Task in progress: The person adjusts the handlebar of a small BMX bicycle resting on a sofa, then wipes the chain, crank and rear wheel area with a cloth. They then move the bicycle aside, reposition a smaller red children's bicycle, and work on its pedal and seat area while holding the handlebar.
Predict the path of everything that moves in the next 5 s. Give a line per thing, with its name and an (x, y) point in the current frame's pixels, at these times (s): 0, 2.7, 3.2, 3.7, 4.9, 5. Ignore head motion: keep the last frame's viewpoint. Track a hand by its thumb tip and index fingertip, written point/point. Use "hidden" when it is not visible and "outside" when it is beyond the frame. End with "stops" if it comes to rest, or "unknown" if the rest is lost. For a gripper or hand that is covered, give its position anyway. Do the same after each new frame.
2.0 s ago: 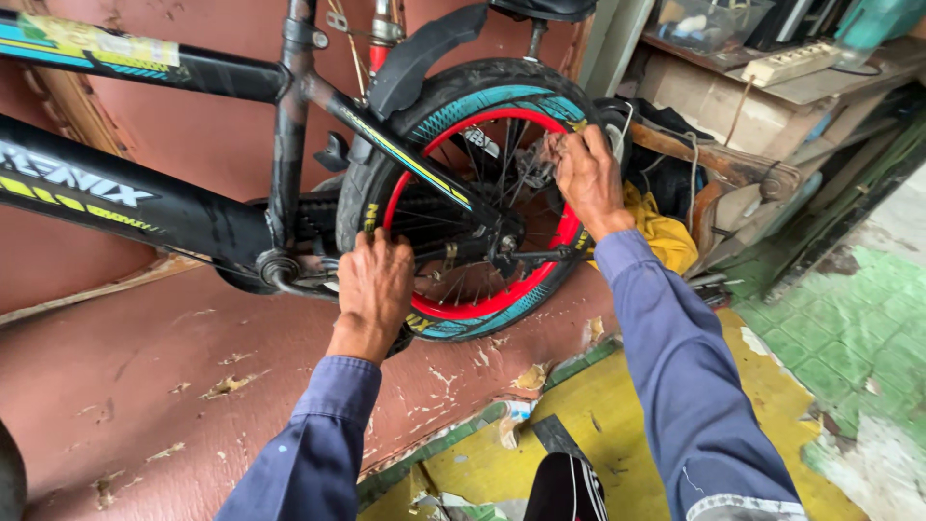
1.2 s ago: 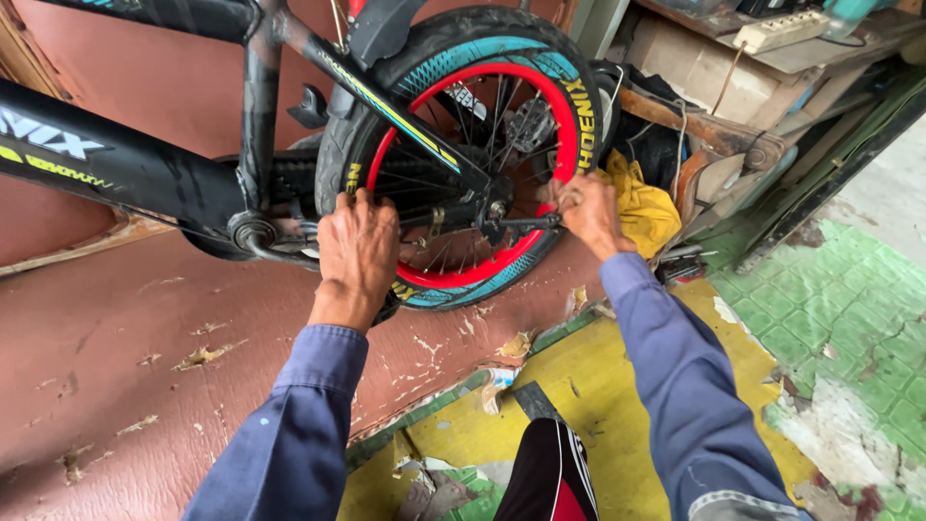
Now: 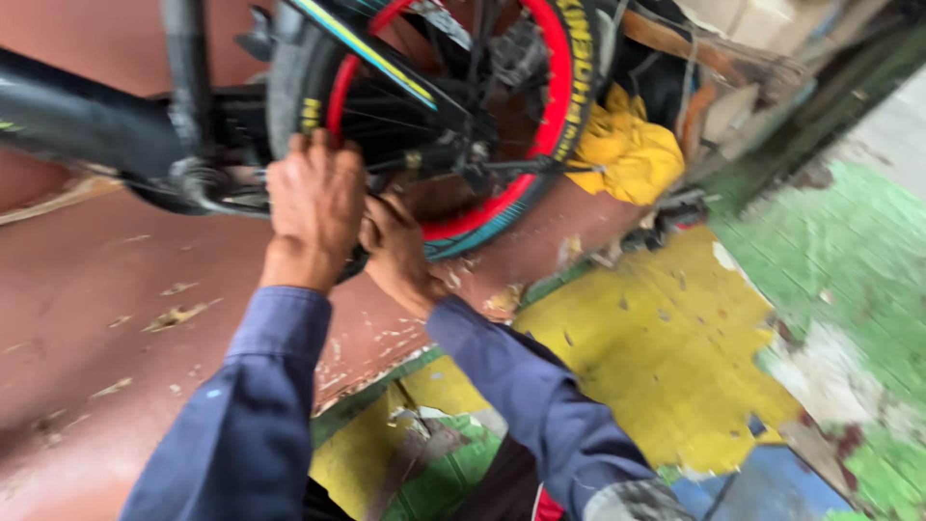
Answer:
brown rag: (385, 203) (417, 236) (414, 229) (408, 230) (386, 224) (387, 222)
right hand: (366, 218)/(360, 192) (416, 243)/(415, 229) (409, 229)/(405, 214) (408, 232)/(402, 220) (400, 190)/(394, 191) (401, 191)/(395, 191)

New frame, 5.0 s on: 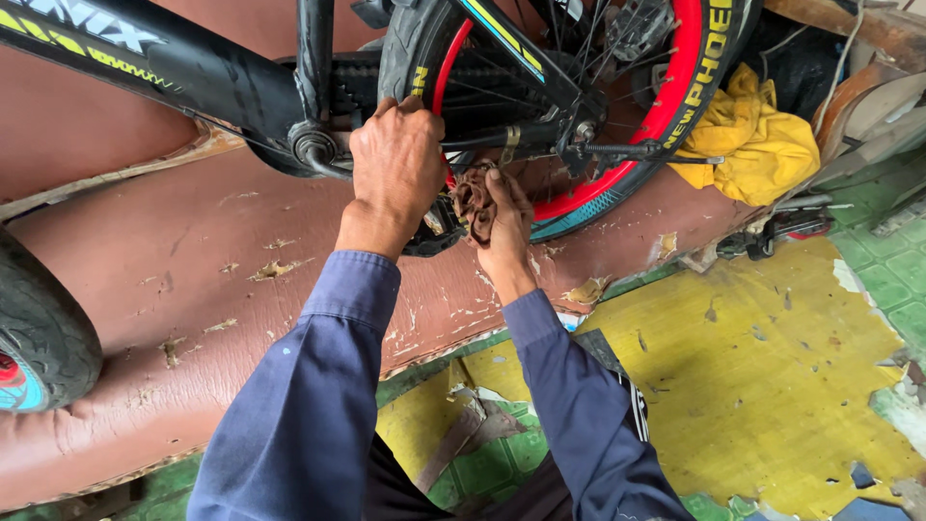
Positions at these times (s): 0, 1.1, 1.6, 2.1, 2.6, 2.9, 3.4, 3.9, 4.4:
brown rag: (475, 200) (483, 204) (508, 203) (516, 192) (517, 200) (504, 208) (508, 212) (587, 195) (597, 192)
right hand: (493, 169)/(486, 169) (503, 173)/(500, 158) (531, 173)/(537, 148) (540, 155)/(542, 145) (543, 170)/(540, 157) (524, 194)/(517, 183) (503, 218)/(502, 201) (586, 211)/(581, 186) (599, 201)/(587, 178)

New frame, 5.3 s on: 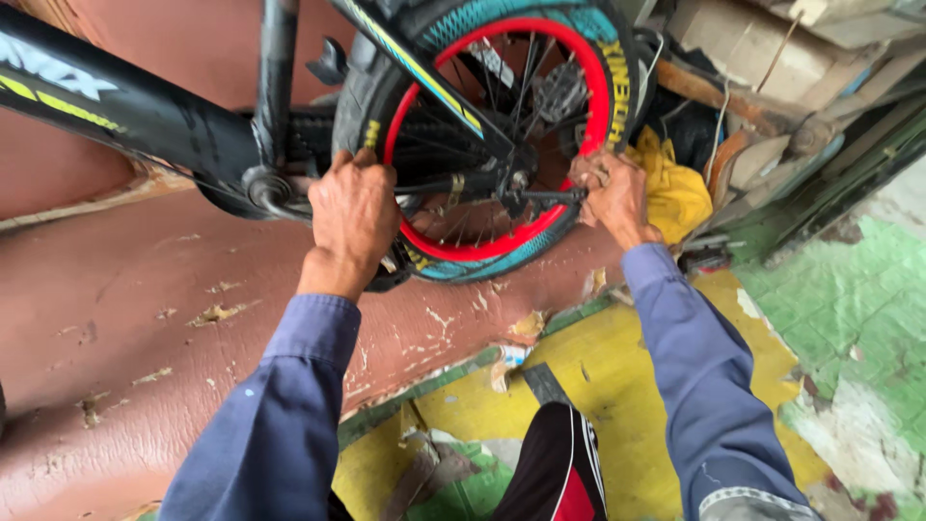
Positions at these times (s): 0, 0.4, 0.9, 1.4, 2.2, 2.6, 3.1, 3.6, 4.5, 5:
black BMX bicycle with red rims: (231, 142) (231, 140) (232, 143) (226, 142) (229, 142) (230, 142) (226, 138) (231, 142) (210, 136) (212, 128)
brown rag: (586, 177) (584, 105) (477, 71) (403, 61) (486, 125) (489, 128) (492, 125) (491, 127) (301, 175) (442, 91)
left hand: (379, 194)/(387, 192) (382, 189)/(390, 188) (382, 188)/(387, 191) (389, 187)/(388, 192) (394, 194)/(393, 194) (393, 198)/(395, 196) (393, 197)/(395, 195) (394, 197)/(394, 194) (221, 155)/(241, 92) (226, 163)/(249, 102)
right hand: (586, 165)/(589, 152) (594, 55)/(608, 55) (486, 34)/(486, 26) (416, 52)/(403, 37) (485, 140)/(485, 122) (491, 147)/(491, 132) (493, 148)/(494, 136) (496, 149)/(494, 133) (321, 192)/(316, 187) (450, 107)/(453, 96)

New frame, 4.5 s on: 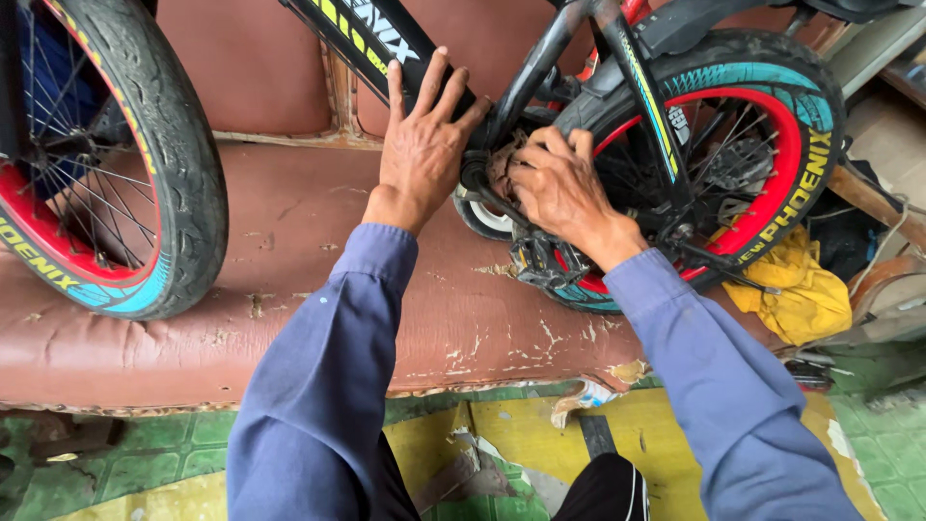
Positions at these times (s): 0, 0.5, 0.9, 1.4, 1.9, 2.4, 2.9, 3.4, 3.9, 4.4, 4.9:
brown rag: (505, 168) (655, 133) (677, 172) (663, 122) (682, 197) (671, 158) (566, 199) (630, 227) (659, 229) (643, 190) (672, 168)
left hand: (456, 133)/(495, 88) (453, 141)/(492, 97) (481, 136)/(489, 102) (494, 136)/(498, 99) (492, 137)/(502, 98) (475, 133)/(495, 105) stops
right hand: (515, 188)/(512, 182) (657, 149)/(664, 140) (673, 178)/(676, 173) (654, 139)/(660, 128) (683, 188)/(690, 175) (663, 174)/(664, 158) (580, 214)/(586, 211) (641, 241)/(644, 240) (660, 249)/(662, 238) (655, 212)/(665, 185) (673, 181)/(679, 161)

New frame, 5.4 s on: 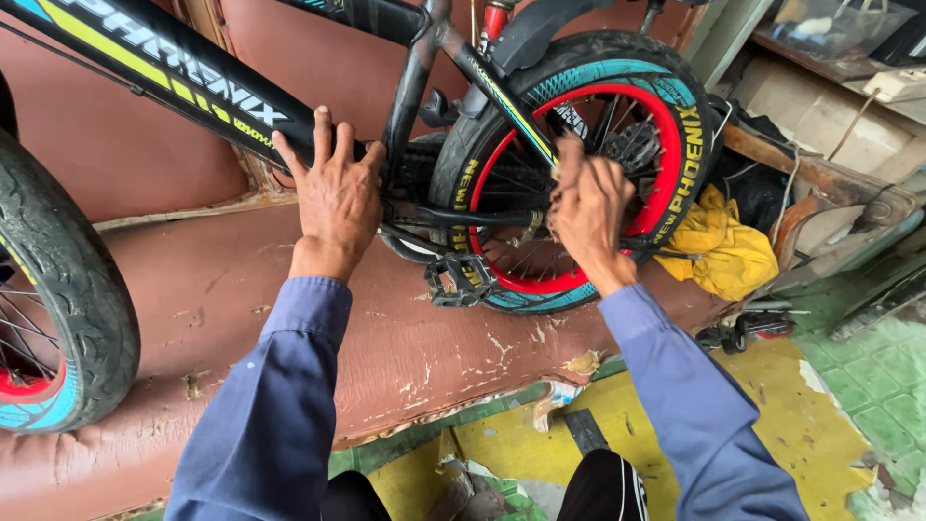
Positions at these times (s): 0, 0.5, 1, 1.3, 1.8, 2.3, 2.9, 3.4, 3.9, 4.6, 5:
brown rag: (567, 162) (580, 197) (521, 286) (510, 282) (618, 270) (640, 279) (669, 178) (602, 82) (464, 66) (431, 56) (383, 123)
left hand: (366, 172)/(382, 142) (370, 179)/(379, 148) (367, 174)/(376, 149) (367, 179)/(370, 158) (367, 184)/(368, 162) (366, 184)/(365, 165) (362, 181)/(369, 160) (368, 175)/(376, 152) (365, 184)/(378, 152) (372, 179)/(384, 138) (369, 175)/(386, 135)
right hand: (571, 180)/(571, 169) (590, 200)/(588, 183) (523, 295)/(531, 266) (517, 293)/(514, 274) (627, 255)/(623, 239) (647, 271)/(646, 253) (669, 176)/(660, 172) (606, 89)/(604, 78) (494, 85)/(486, 60) (472, 73)/(445, 44) (397, 131)/(377, 122)

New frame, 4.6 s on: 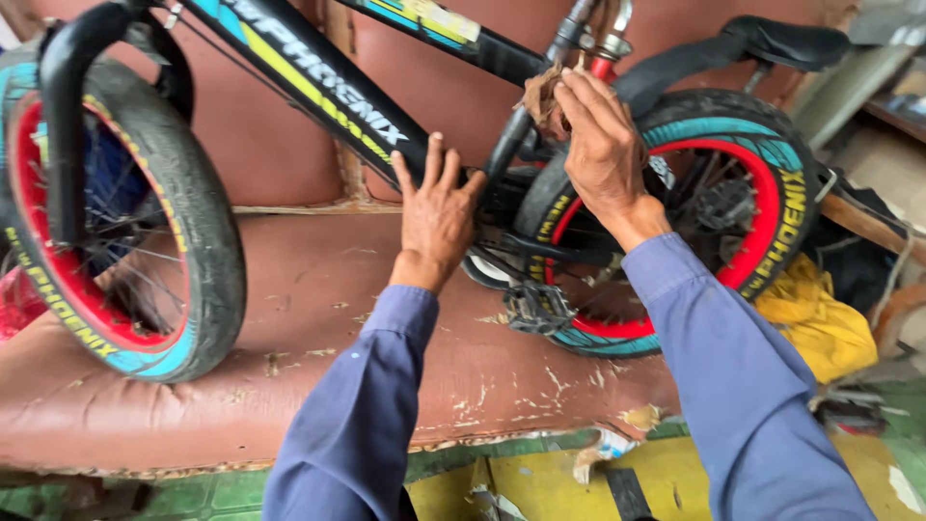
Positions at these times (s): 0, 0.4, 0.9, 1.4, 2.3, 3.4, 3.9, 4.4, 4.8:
black BMX bicycle with red rims: (456, 174) (453, 167) (447, 164) (441, 154) (425, 97) outside outside (856, 463) outside
brown rag: (544, 98) (488, 153) (420, 92) (388, 165) (448, 81) (489, 182) (500, 233) (821, 489) outside
left hand: (466, 202)/(484, 166) (465, 198)/(487, 164) (462, 222)/(476, 178) (430, 343)/(423, 299) unknown
right hand: (580, 117)/(560, 89) (499, 162)/(482, 151) (447, 89)/(425, 60) (396, 195)/(351, 166) (421, 25)/(443, 66) (440, 164)/(462, 154) (468, 218)/(452, 184) (745, 484)/(741, 443) outside

